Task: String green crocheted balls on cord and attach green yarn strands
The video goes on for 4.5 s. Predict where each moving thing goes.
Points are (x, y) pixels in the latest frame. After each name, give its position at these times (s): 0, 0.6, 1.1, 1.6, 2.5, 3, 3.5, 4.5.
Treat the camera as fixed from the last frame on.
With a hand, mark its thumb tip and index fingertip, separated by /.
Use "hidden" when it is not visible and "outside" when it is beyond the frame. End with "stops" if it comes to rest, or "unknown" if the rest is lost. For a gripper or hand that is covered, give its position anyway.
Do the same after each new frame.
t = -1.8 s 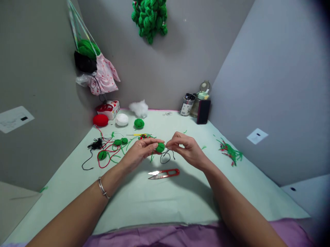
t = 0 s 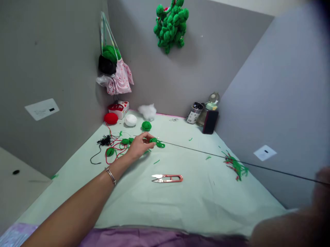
green crocheted ball: (153, 141) (163, 145) (163, 146) (166, 150) (166, 149) (163, 148) (161, 143) (163, 145)
black yarn strand: hidden (170, 164) (170, 166) (170, 166) (169, 166) (173, 153) (174, 160) (175, 170)
left hand: (158, 145)/(154, 141) (164, 149)/(164, 142) (165, 150)/(166, 143) (166, 152)/(170, 146) (169, 151)/(166, 147) (166, 151)/(163, 147) (163, 147)/(161, 141) (167, 151)/(165, 143)

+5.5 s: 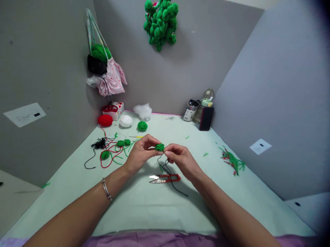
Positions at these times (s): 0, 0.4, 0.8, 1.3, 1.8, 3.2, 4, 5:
green crocheted ball: (160, 147) (161, 149) (160, 147) (162, 148) (163, 152) (160, 151) (158, 152) (160, 153)
sewing needle: (164, 152) (165, 151) (165, 150) (166, 150) (166, 148) (165, 148) (170, 147) (170, 145)
left hand: (163, 153)/(157, 146) (166, 154)/(159, 148) (165, 153)/(159, 146) (165, 154)/(161, 147) (167, 156)/(165, 149) (161, 149)/(163, 148) (159, 146)/(161, 150) (163, 153)/(163, 150)
right hand: (164, 152)/(164, 153) (164, 151)/(167, 153) (165, 152)/(166, 154) (165, 152)/(166, 151) (167, 149)/(168, 152) (169, 145)/(168, 149) (173, 146)/(174, 151) (172, 145)/(172, 150)

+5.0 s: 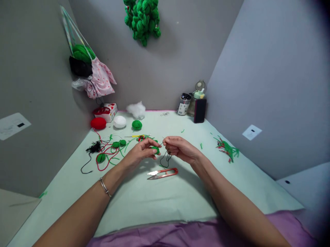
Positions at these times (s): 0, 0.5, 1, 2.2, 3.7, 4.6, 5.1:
green crocheted ball: (155, 150) (155, 146) (153, 147) (145, 145) (144, 143) (154, 145) (150, 142)
red-handled thread snips: (163, 174) (163, 174) (163, 174) (163, 142) (161, 142) (158, 169) (158, 169)
left hand: (158, 150)/(158, 146) (156, 144)/(160, 146) (155, 145)/(156, 145) (144, 147)/(148, 140) (144, 145)/(144, 138) (156, 142)/(158, 148) (149, 137)/(155, 144)
right hand: (165, 141)/(166, 145) (163, 143)/(166, 146) (162, 143)/(166, 146) (168, 145)/(165, 157) (164, 142)/(159, 151) (160, 144)/(158, 144) (168, 148)/(166, 151)

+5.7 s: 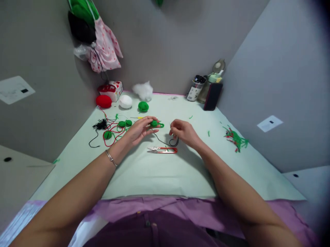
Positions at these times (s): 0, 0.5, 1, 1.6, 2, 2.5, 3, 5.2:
green crocheted ball: (154, 123) (153, 136) (143, 129) (124, 115) (129, 116) (156, 144) (157, 138) hidden
sewing needle: hidden (186, 116) (208, 108) (216, 107) (198, 110) (180, 112) (193, 108) (173, 116)
black yarn strand: (171, 142) (174, 122) (182, 115) (174, 104) (173, 120) (174, 125) (179, 118) (79, 128)
left hand: (153, 119)/(156, 120) (165, 129)/(166, 135) (155, 120)/(157, 126) (130, 103)/(129, 107) (136, 104)/(134, 108) (164, 123)/(160, 128) (167, 127)/(162, 132) (111, 160)/(112, 148)
right hand: (171, 129)/(170, 129) (188, 110)/(188, 110) (211, 103)/(214, 105) (219, 104)/(222, 108) (201, 105)/(203, 107) (181, 115)/(179, 117) (198, 103)/(199, 105) (174, 119)/(174, 122)

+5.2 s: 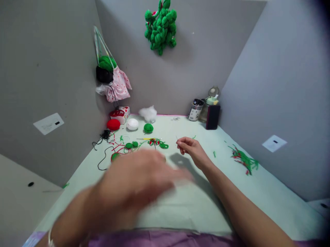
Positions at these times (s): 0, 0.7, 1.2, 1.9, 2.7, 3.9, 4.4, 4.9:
sewing needle: (177, 139) (178, 138) (182, 138) (181, 146) (180, 154) stops
left hand: (120, 185)/(122, 174) (119, 120)/(119, 124) (142, 144)/(139, 140) (153, 140)/(151, 141) (148, 141)/(150, 137) (131, 136)/(129, 133) (160, 145)/(161, 143) (164, 149)/(166, 147)
right hand: (178, 142)/(178, 145) (178, 141)/(179, 145) (183, 140)/(183, 141) (158, 155)/(157, 154) (212, 145)/(210, 141) (128, 148)/(126, 148) unknown

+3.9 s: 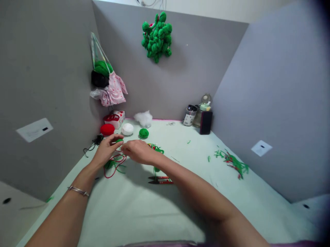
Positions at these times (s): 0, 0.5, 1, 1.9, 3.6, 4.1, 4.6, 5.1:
green crocheted ball: (157, 169) (157, 169) (157, 169) (157, 169) (158, 165) (157, 165) (164, 162) (164, 157)
left hand: (126, 141)/(124, 138) (156, 151)/(158, 148) (161, 155)/(162, 152) (156, 156)/(159, 155) (160, 167)/(162, 160) (158, 170)/(162, 163) (164, 160)/(164, 157) (162, 159)/(161, 163)

